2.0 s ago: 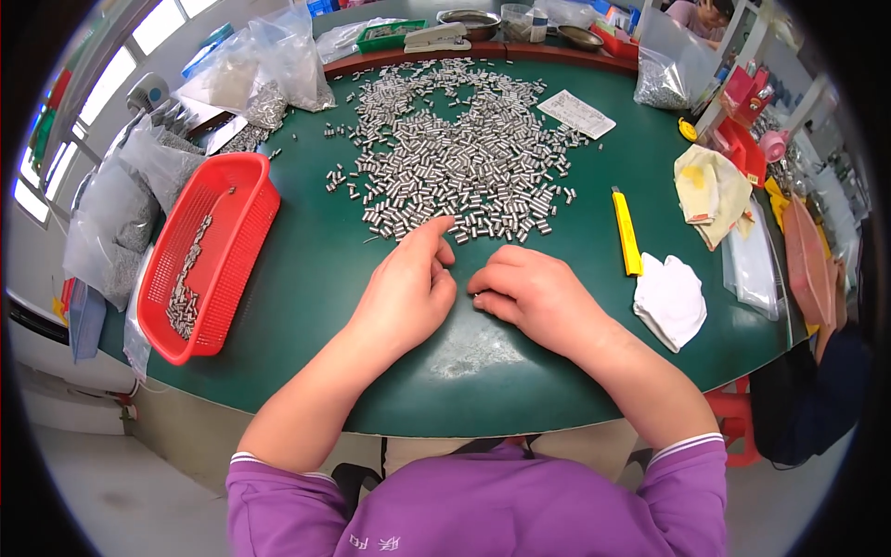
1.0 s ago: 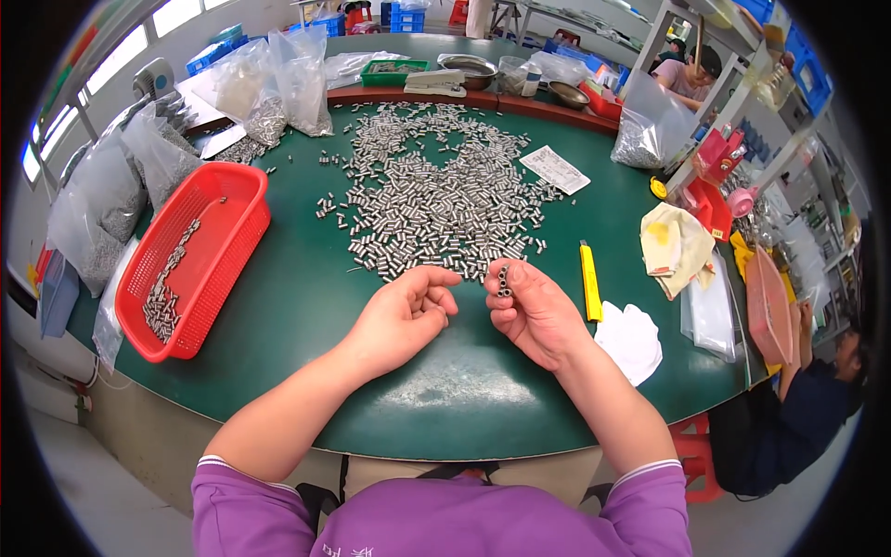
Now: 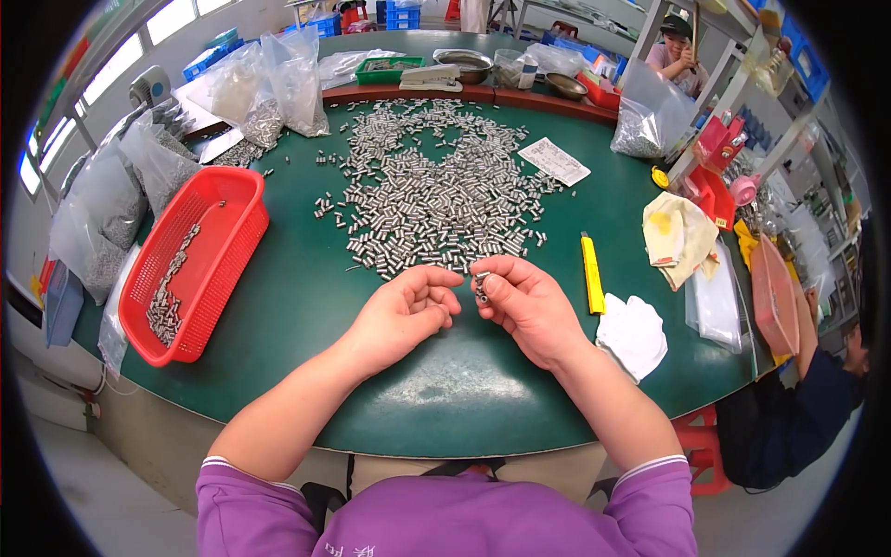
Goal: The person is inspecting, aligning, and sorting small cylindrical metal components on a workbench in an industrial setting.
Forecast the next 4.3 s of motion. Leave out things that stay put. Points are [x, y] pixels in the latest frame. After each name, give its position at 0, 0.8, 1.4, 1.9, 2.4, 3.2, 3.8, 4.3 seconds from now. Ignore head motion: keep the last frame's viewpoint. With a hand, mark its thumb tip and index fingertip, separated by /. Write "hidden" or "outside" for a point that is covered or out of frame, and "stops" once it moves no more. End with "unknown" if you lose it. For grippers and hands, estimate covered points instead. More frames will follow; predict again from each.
bunch of small metal cylinders: [480, 288] [468, 298] [480, 292] [467, 304] [453, 316] [457, 311] stops
left hand: [445, 311]/[458, 281] [453, 303]/[455, 291] [452, 296]/[460, 307] [453, 324]/[481, 322] [461, 318]/[485, 313] [453, 312]/[479, 297] stops
right hand: [485, 278]/[471, 268] [473, 290]/[461, 273] [483, 280]/[466, 274] [476, 330]/[456, 311] [477, 325]/[464, 303] [474, 319]/[460, 284] [471, 319]/[464, 271] [473, 317]/[463, 275]

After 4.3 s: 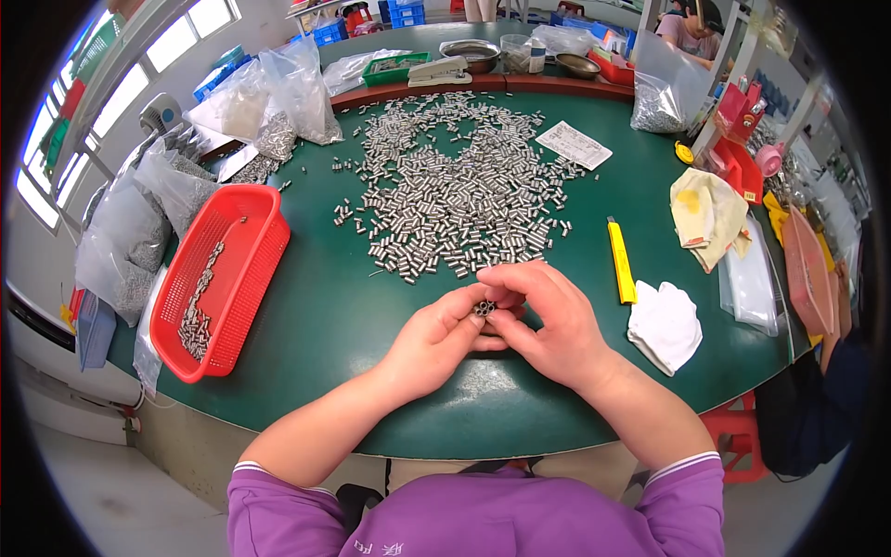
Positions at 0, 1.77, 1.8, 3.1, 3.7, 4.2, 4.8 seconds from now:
yellow utility knife: [620, 262] [620, 262] [620, 262] [620, 262] [620, 262] [620, 227] [549, 287]
bunch of small metal cylinders: [483, 308] [481, 300] [482, 300] [229, 207] hidden hidden hidden
left hand: [481, 313]/[506, 290] [478, 304]/[500, 289] [478, 304]/[499, 290] [476, 273]/[493, 282] [472, 273]/[490, 264] [449, 287]/[466, 275] [440, 286]/[457, 279]
right hand: [498, 315]/[484, 274] [496, 311]/[483, 278] [496, 312]/[482, 281] [242, 225]/[236, 196] [613, 201]/[623, 190] [592, 222]/[590, 194] [515, 293]/[505, 256]

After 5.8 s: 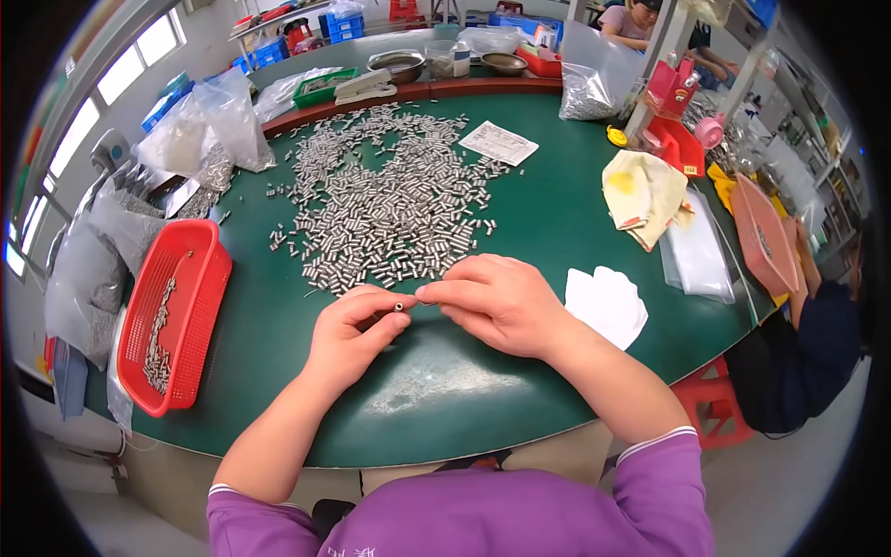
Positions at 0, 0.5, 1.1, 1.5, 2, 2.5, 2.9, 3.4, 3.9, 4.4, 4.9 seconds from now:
yellow utility knife: hidden hidden hidden [476, 288] [479, 289] [467, 304] [488, 285] [488, 287] [476, 295] [468, 307] [474, 304]
single small metal cylinder: [398, 306] [412, 313] [413, 313] [413, 326] [412, 314] [411, 312] [416, 312] [407, 305] [399, 298] [407, 306] [415, 312]
left hand: [406, 318]/[412, 301] [415, 326]/[415, 307] [414, 322]/[414, 312] [404, 319]/[408, 345] [403, 314]/[405, 311] [402, 313]/[401, 302] [402, 309]/[404, 307] [409, 311]/[407, 325] [396, 298]/[395, 292] [403, 316]/[394, 303] [408, 319]/[404, 311]
right hand: [449, 311]/[425, 294] [446, 319]/[424, 305] [442, 323]/[428, 308] [444, 331]/[425, 318] [446, 322]/[423, 307] [441, 322]/[430, 307] [448, 322]/[429, 305] [453, 326]/[428, 326] [446, 307]/[434, 287] [439, 316]/[427, 299] [437, 319]/[427, 304]

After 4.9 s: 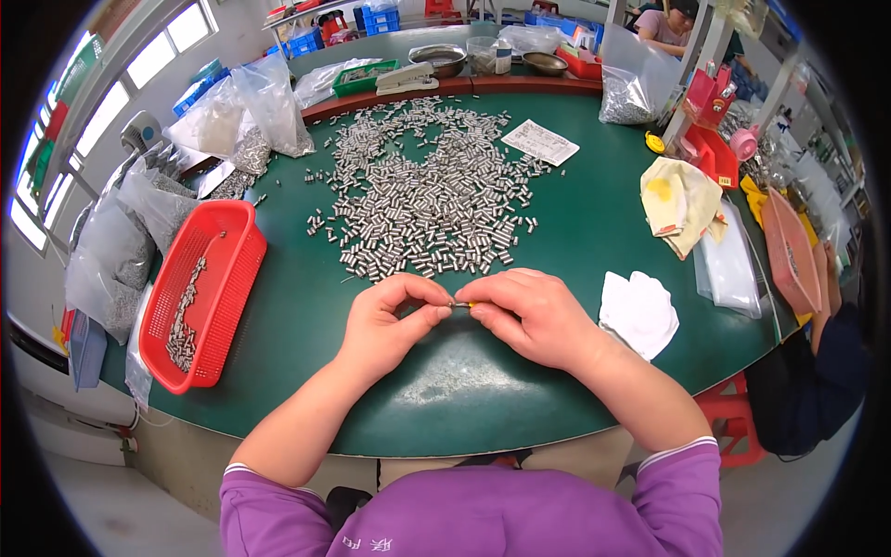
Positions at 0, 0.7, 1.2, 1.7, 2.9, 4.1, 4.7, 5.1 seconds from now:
yellow utility knife: [512, 301] [525, 285] [562, 249] [594, 243] [613, 257] stops
single small metal cylinder: [451, 305] hidden hidden [435, 286] hidden hidden hidden hidden
left hand: [443, 312]/[440, 303] [444, 311]/[441, 306] [410, 272]/[419, 268] [429, 287]/[436, 277] [399, 254]/[406, 260] [359, 288]/[359, 254] [407, 291]/[411, 244] [431, 308]/[432, 254]
right hand: [474, 313]/[465, 298] [489, 320]/[468, 315] [519, 271]/[507, 259] [573, 235]/[568, 214] [532, 249]/[526, 234] [518, 245]/[514, 242] [518, 253]/[515, 248] [526, 276]/[521, 266]

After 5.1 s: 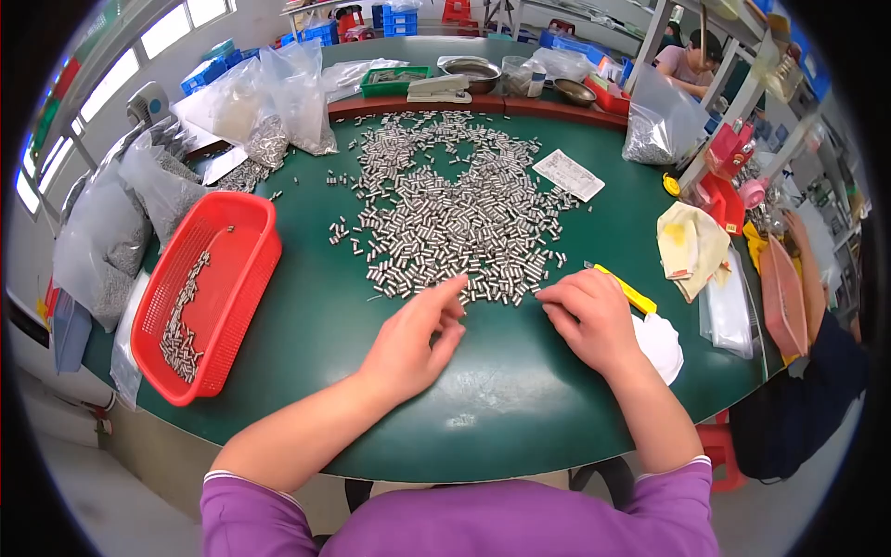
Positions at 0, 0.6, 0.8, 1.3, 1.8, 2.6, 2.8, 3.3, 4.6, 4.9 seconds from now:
left hand: [454, 332]/[464, 279] [458, 332]/[478, 285] [467, 336]/[490, 294] [468, 334]/[484, 291] [464, 331]/[478, 289] [462, 326]/[476, 285] [465, 325]/[479, 283] [467, 326]/[483, 284] [466, 352]/[480, 284] [461, 356]/[479, 289]
right hand: [549, 307]/[546, 298] [555, 294]/[553, 283] [551, 285]/[547, 271] [520, 249]/[504, 230] [509, 253]/[504, 236] [509, 252]/[504, 238] [512, 251]/[507, 237] [514, 248]/[508, 234] [495, 347]/[486, 331] [497, 346]/[488, 324]

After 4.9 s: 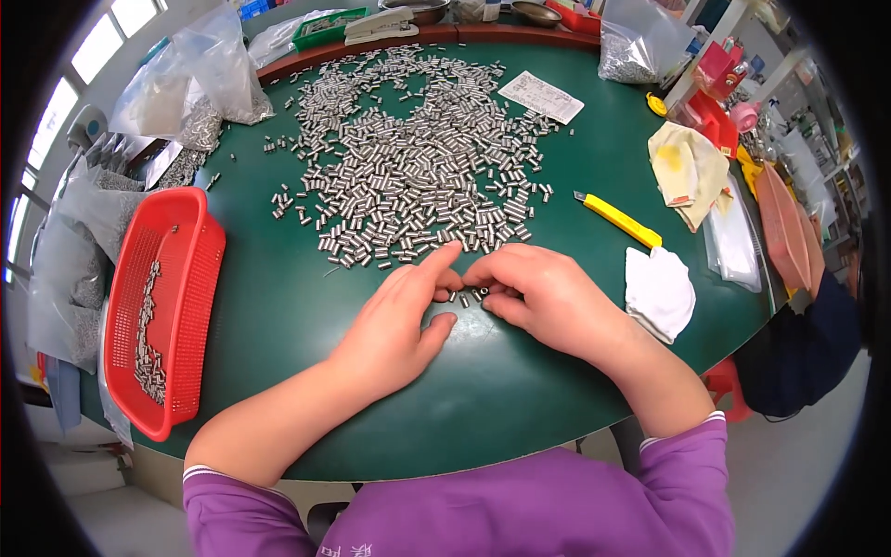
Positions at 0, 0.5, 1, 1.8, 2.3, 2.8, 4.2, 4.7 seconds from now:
bunch of small metal cylinders: [471, 295] [460, 302] [451, 306] [452, 307] [448, 308] [450, 303] stops
left hand: [448, 322]/[457, 242] [443, 326]/[453, 246] [415, 320]/[437, 232] [419, 323]/[442, 235] [433, 328]/[439, 235] [430, 320]/[433, 240] [444, 307]/[447, 277] [442, 305]/[441, 281]
right hand: [489, 306]/[473, 282] [485, 295]/[473, 282] [485, 297]/[465, 280] [477, 313]/[465, 296] [472, 306]/[469, 293] [481, 293]/[481, 275] [463, 311]/[460, 295] [463, 308]/[464, 290]

